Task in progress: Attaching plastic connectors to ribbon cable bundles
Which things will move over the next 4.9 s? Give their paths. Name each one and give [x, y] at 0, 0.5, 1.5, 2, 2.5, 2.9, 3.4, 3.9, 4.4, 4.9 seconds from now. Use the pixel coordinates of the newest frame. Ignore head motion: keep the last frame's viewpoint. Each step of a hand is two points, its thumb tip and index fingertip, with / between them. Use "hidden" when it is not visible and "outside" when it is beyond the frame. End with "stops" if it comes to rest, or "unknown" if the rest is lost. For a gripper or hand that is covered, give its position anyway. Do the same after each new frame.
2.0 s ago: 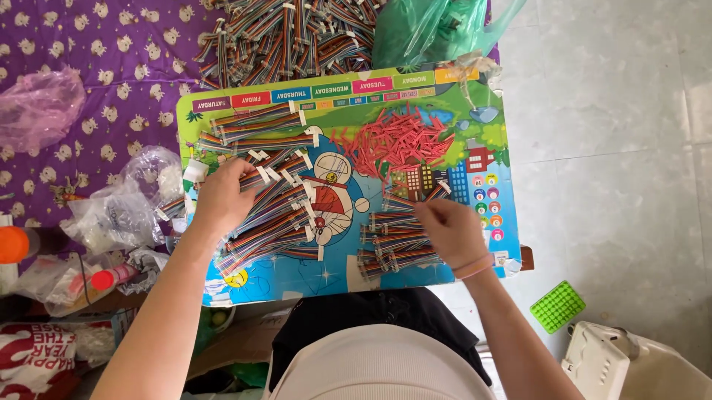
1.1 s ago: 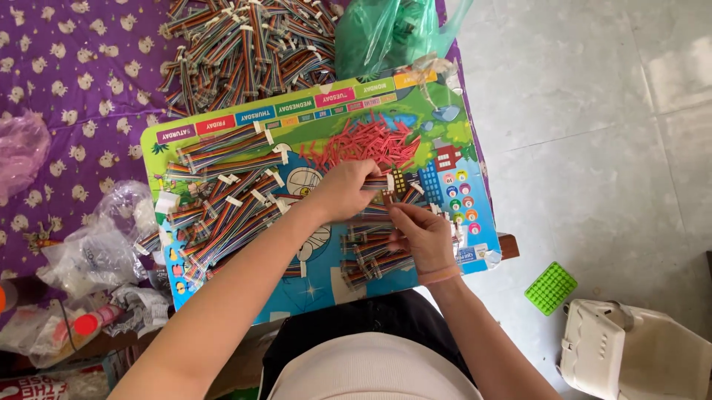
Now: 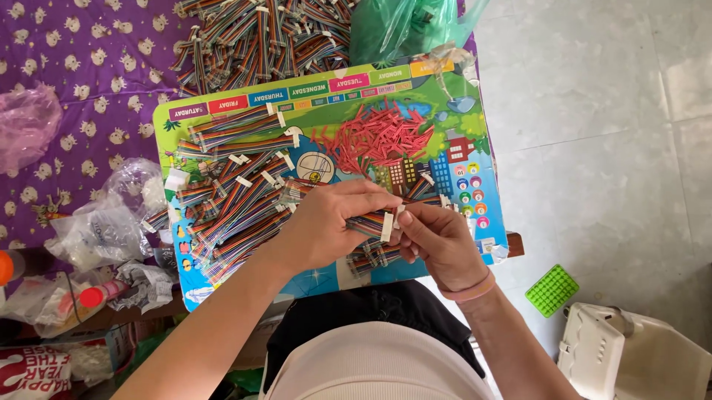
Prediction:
rainbow ribbon cable with wide white connector: [365, 223] [361, 232] [373, 236] [376, 241] [370, 227] [363, 222] [364, 229] [362, 229] [266, 184] [254, 231]
rainbow ribbon cable: [339, 200] [338, 203] [349, 204] [354, 209] [358, 218] [355, 220] [351, 226] [350, 228] [398, 247] [403, 230]
left hand: [385, 222]/[401, 203] [384, 229]/[402, 206] [390, 235]/[407, 206] [394, 240]/[414, 213] [402, 244]/[413, 211] [390, 233]/[400, 213] [394, 238]/[400, 219] [390, 242]/[397, 221] [310, 203]/[298, 173] [258, 238]/[261, 226]
right hand: [397, 211]/[389, 224] [396, 219]/[383, 225] [407, 221]/[400, 233] [413, 224]/[404, 236] [415, 225]/[405, 234] [412, 228]/[402, 239] [401, 232]/[397, 247] [398, 237]/[389, 249] [444, 231]/[435, 235] [444, 207]/[439, 210]

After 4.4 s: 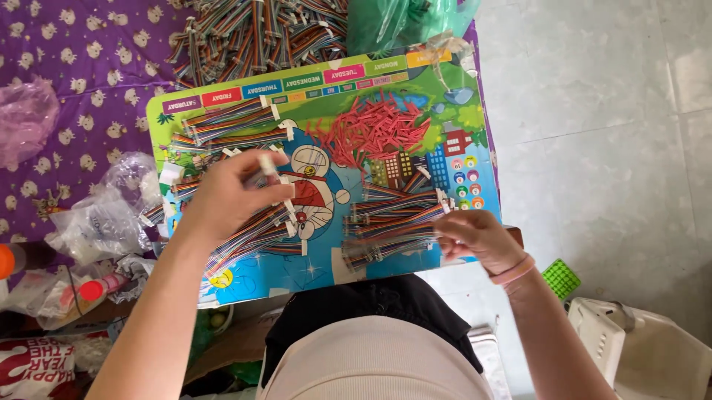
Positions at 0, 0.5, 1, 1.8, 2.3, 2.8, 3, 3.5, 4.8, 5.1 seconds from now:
rainbow ribbon cable with wide white connector: [254, 176] [247, 223] [351, 173] [354, 214] [348, 228] [339, 237] [339, 237] [341, 234] [343, 228] [322, 220]
rainbow ribbon cable: [392, 240] [397, 223] hidden hidden hidden hidden hidden hidden hidden hidden
rainbow ribbon cable: hidden hidden [335, 250] [334, 208] [313, 198] [329, 204] [332, 205] [331, 207] [331, 204] [327, 218]
left hand: [299, 195]/[288, 164] [251, 230]/[254, 219] [349, 178]/[362, 170] [361, 212]/[383, 194] [353, 232]/[376, 206] [370, 237]/[385, 213] [371, 240]/[386, 214] [358, 235]/[381, 211] [373, 245]/[384, 204] [349, 225]/[371, 197]
right hand: [438, 223]/[429, 228] [438, 199]/[434, 203] [372, 231]/[370, 229] [379, 203]/[376, 200] [375, 221]/[372, 213] [377, 232]/[366, 229] [378, 235]/[367, 232] [380, 225]/[368, 225] [377, 222]/[366, 225] [382, 225]/[372, 227]

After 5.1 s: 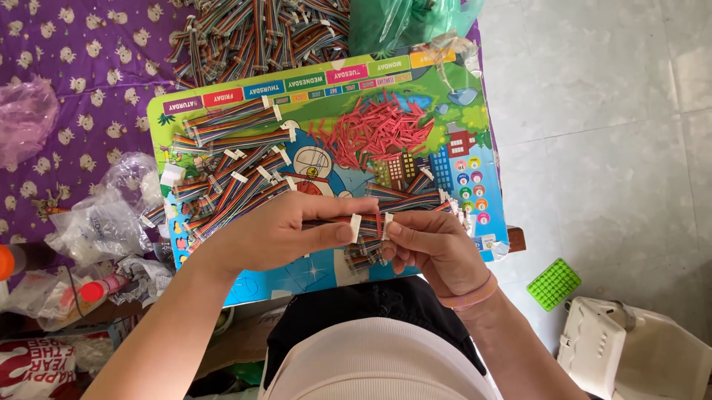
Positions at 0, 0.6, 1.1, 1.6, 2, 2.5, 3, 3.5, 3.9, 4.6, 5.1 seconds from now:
rainbow ribbon cable with wide white connector: [328, 223] [339, 240] [343, 244] [345, 240] [339, 234] [261, 196] [256, 227] [255, 235] [251, 234] [367, 175] [351, 212]
rainbow ribbon cable: [332, 221] [322, 216] [325, 220] [325, 222] [325, 232] [397, 233] [397, 220] hidden hidden hidden hidden
rainbow ribbon cable: hidden hidden hidden hidden hidden hidden hidden hidden hidden [346, 222] [324, 210]
left hand: [355, 229]/[377, 200] [376, 242]/[381, 219] [374, 245]/[382, 223] [378, 277]/[383, 220] [370, 248]/[380, 226] [295, 207]/[281, 196] [266, 238]/[263, 225] [257, 246]/[255, 231] [251, 242]/[252, 224] [366, 164]/[368, 163] [350, 200]/[373, 195]
right hand: [387, 228]/[377, 230] [383, 232]/[378, 237] [385, 234]/[378, 235] [381, 233]/[370, 233] [375, 244]/[367, 241] [441, 213]/[436, 215] [431, 201]/[422, 203] [357, 227]/[350, 237] [336, 234]/[330, 223] [383, 217]/[377, 206] [378, 194]/[367, 192]

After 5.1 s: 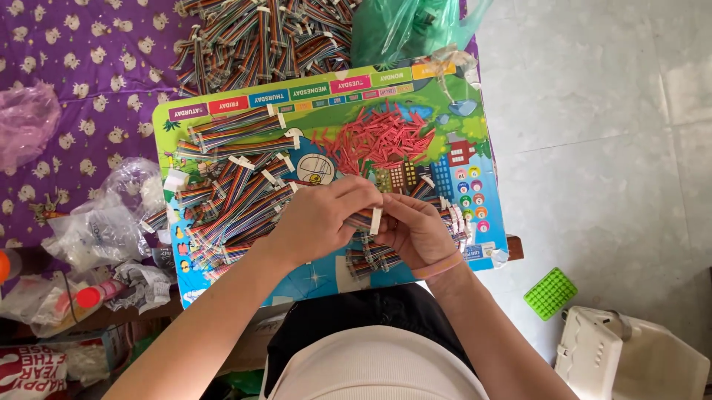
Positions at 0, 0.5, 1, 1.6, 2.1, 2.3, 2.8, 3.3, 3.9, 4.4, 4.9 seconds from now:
rainbow ribbon cable with wide white connector: [358, 219] [344, 227] [348, 238] [346, 237] [337, 224] [344, 225] [283, 262] [274, 247] [302, 187] [369, 170] [355, 218]
rainbow ribbon cable: [332, 217] [334, 206] [334, 208] [333, 209] [332, 223] [334, 225] [401, 235] hidden hidden hidden hidden
rainbow ribbon cable: hidden hidden hidden hidden hidden hidden hidden hidden [290, 222] [348, 222] [330, 214]
left hand: [358, 207]/[381, 202] [360, 238]/[376, 208] [368, 237]/[385, 215] [371, 236]/[385, 212] [368, 232]/[379, 213] [370, 230]/[379, 213] [283, 267]/[293, 253] [272, 253]/[274, 240] [307, 192]/[312, 186] [368, 179]/[363, 169] [367, 212]/[386, 194]
right hand: [383, 201]/[373, 200] [380, 227]/[381, 197] [381, 229]/[372, 224] [382, 224]/[371, 225] [382, 233]/[375, 228] [377, 236]/[368, 230] [444, 219]/[444, 222] [363, 232]/[361, 234] [328, 211]/[329, 209] [390, 212]/[388, 206] [378, 203]/[371, 199]

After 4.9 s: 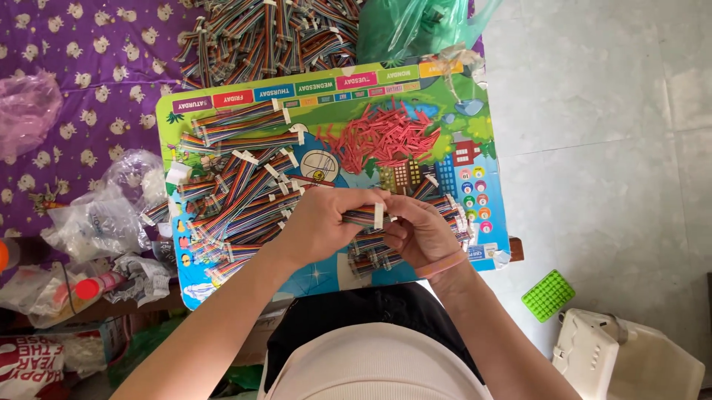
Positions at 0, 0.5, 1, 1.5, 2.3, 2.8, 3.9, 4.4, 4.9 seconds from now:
rainbow ribbon cable with wide white connector: [359, 216] [358, 216] [353, 226] [353, 232] [348, 223] [344, 219] [287, 247] [329, 208] [360, 162]
rainbow ribbon cable: [334, 211] [329, 203] [329, 194] [334, 199] [339, 218] [335, 218] [410, 233] hidden hidden
rainbow ribbon cable: hidden hidden hidden hidden hidden hidden hidden [327, 231] [351, 204]
left hand: [372, 210]/[391, 193] [378, 231]/[384, 204] [378, 230]/[387, 206] [376, 236]/[385, 209] [377, 233]/[384, 212] [373, 228]/[377, 211] [285, 255]/[290, 237] [345, 221]/[346, 213] [352, 164]/[364, 158]
right hand: [382, 202]/[375, 197] [383, 223]/[383, 182] [384, 223]/[373, 214] [385, 227]/[375, 220] [382, 233]/[374, 234] [380, 235]/[375, 238] [449, 215]/[455, 222] [376, 205]/[370, 194] [395, 195]/[392, 188]

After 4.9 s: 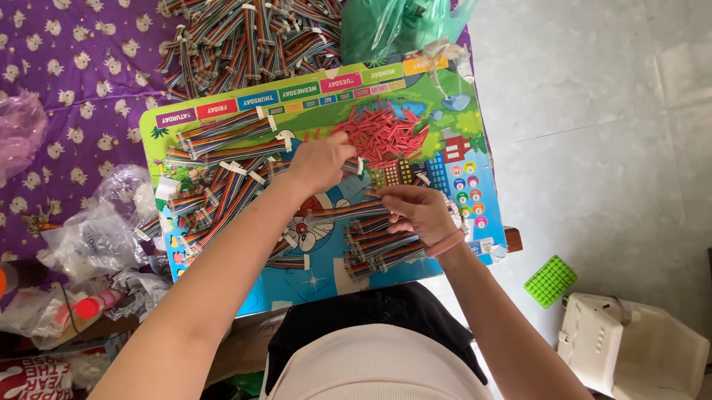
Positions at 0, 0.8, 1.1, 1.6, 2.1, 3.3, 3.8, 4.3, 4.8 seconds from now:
rainbow ribbon cable with wide white connector: [347, 166] [344, 198] [345, 201] [340, 211] [341, 215] [336, 217] [287, 264] [297, 234] [320, 169]
rainbow ribbon cable: [339, 210] [325, 234] [322, 214] [323, 190] [326, 196] [321, 214] [396, 225] [401, 216] hidden
rainbow ribbon cable: hidden hidden hidden hidden hidden hidden hidden [278, 229] [322, 236]
left hand: [339, 168]/[351, 161] [364, 203]/[373, 181] [361, 207]/[370, 180] [366, 213]/[375, 184] [365, 216]/[374, 190] [363, 227]/[371, 204] [281, 271]/[294, 254] [307, 237]/[317, 224] [315, 177]/[322, 166]
right hand: [383, 199]/[380, 191] [372, 186]/[364, 184] [375, 198]/[369, 168] [377, 203]/[368, 209] [377, 203]/[368, 209] [370, 224]/[362, 218] [435, 210]/[444, 226] [326, 225]/[324, 213] [355, 236]/[350, 227]

